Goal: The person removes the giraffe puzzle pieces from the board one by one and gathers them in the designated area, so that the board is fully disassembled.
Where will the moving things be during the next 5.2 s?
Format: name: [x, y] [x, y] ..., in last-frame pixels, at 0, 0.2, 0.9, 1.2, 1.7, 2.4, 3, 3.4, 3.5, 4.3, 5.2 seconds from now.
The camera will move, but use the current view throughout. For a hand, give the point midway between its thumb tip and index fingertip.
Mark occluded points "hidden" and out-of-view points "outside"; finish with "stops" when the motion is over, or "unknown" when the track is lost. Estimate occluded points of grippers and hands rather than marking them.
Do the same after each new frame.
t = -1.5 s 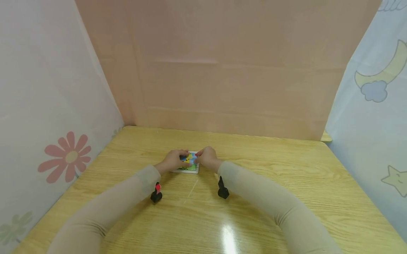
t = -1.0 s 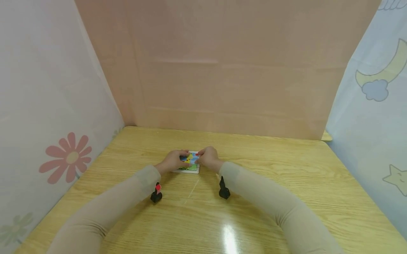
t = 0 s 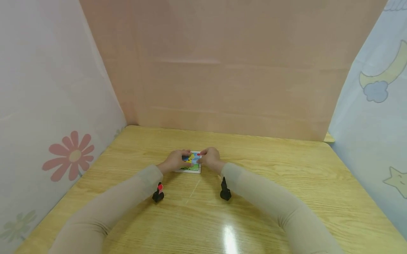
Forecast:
blue puzzle piece with red spot: [197, 155] [197, 155] [197, 155] [197, 155] [197, 154] [196, 152] [208, 146] [215, 147] [216, 147] [221, 149] [221, 150]
right hand: [200, 160] [200, 159] [200, 158] [200, 158] [200, 156] [201, 153] [212, 146] [220, 147] [221, 148] [225, 151] [226, 151]

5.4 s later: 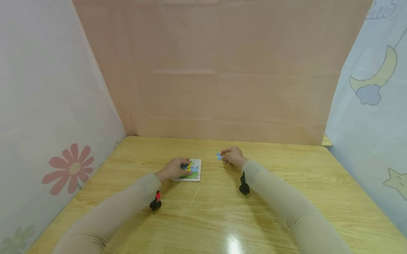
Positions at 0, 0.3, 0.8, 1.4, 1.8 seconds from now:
right hand: [224, 157] [225, 157] [222, 155] [206, 161] [198, 166]

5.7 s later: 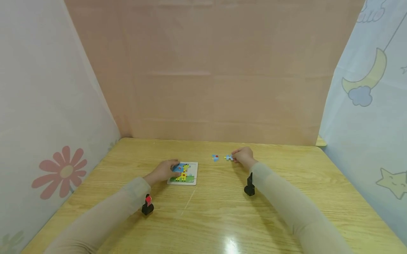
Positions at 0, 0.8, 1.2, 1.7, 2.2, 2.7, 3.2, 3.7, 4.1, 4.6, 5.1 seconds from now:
right hand: [237, 157] [238, 155] [236, 153] [225, 157] [211, 161] [199, 170] [197, 176] [196, 177] stops

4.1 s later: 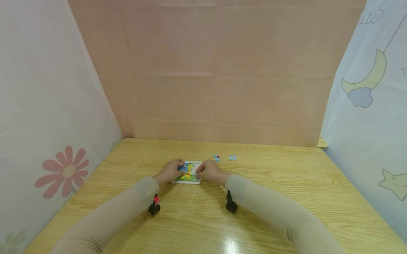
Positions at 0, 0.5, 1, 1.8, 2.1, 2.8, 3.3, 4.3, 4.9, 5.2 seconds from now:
green puzzle piece: [195, 178] [195, 177] [194, 177] [194, 172] [197, 167] [211, 156] [226, 151] [247, 157] stops
right hand: [198, 178] [195, 179] [195, 179] [196, 172] [200, 166] [216, 157] [231, 152] [254, 157] [257, 159] [257, 160]

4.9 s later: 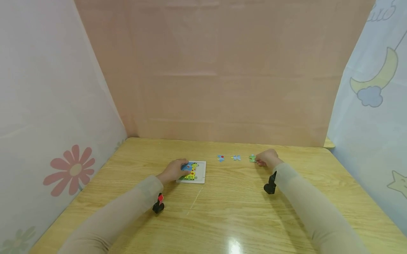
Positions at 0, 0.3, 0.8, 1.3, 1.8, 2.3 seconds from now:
right hand: [261, 160] [262, 160] [261, 160] [261, 159] [258, 158] [249, 157]

